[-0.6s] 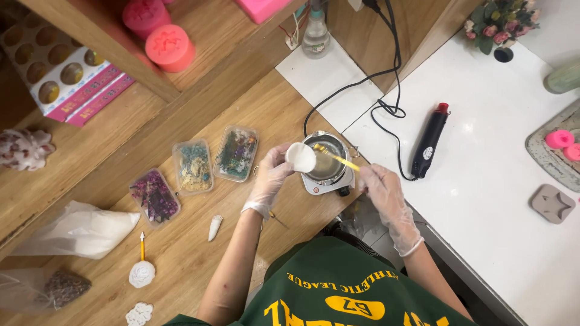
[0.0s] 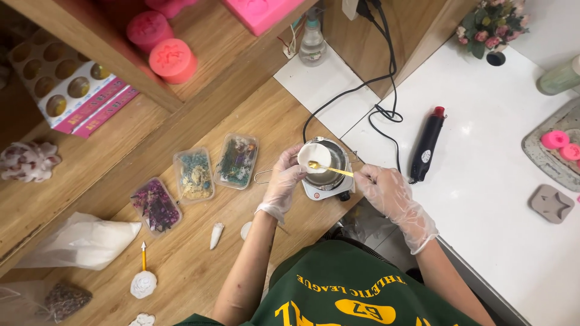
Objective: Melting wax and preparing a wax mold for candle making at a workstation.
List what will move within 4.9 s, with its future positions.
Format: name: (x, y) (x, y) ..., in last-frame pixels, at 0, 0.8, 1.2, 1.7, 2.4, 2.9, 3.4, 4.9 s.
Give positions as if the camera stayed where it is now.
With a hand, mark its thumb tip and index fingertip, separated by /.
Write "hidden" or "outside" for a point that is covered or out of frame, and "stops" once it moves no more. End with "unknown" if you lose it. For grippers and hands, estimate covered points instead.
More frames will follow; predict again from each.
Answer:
round white mold: (314, 158) (291, 161) (306, 159) (307, 156) (295, 161) (301, 168) (306, 165) (311, 163)
left hand: (305, 168)/(304, 147) (283, 165)/(280, 151) (297, 168)/(296, 149) (300, 165)/(297, 147) (286, 159)/(285, 150) (286, 156)/(293, 156) (295, 151)/(301, 153) (296, 147)/(306, 150)

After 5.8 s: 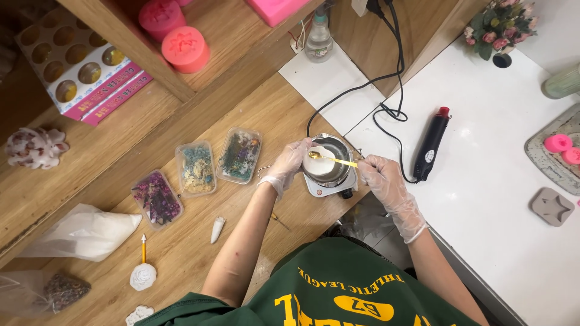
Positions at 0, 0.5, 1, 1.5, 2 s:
round white mold: (318, 160) (309, 154) (301, 161) (322, 158) (317, 152)
gold spoon: (335, 160) (359, 155) (345, 158) (346, 162) (354, 161)
left hand: (309, 138)/(319, 149) (297, 140)/(302, 140) (286, 147)/(296, 147) (314, 140)/(313, 142) (311, 143)/(312, 136)
right hand: (362, 164)/(368, 179) (381, 161)/(386, 176) (366, 165)/(368, 175) (371, 168)/(376, 180) (379, 167)/(381, 179)

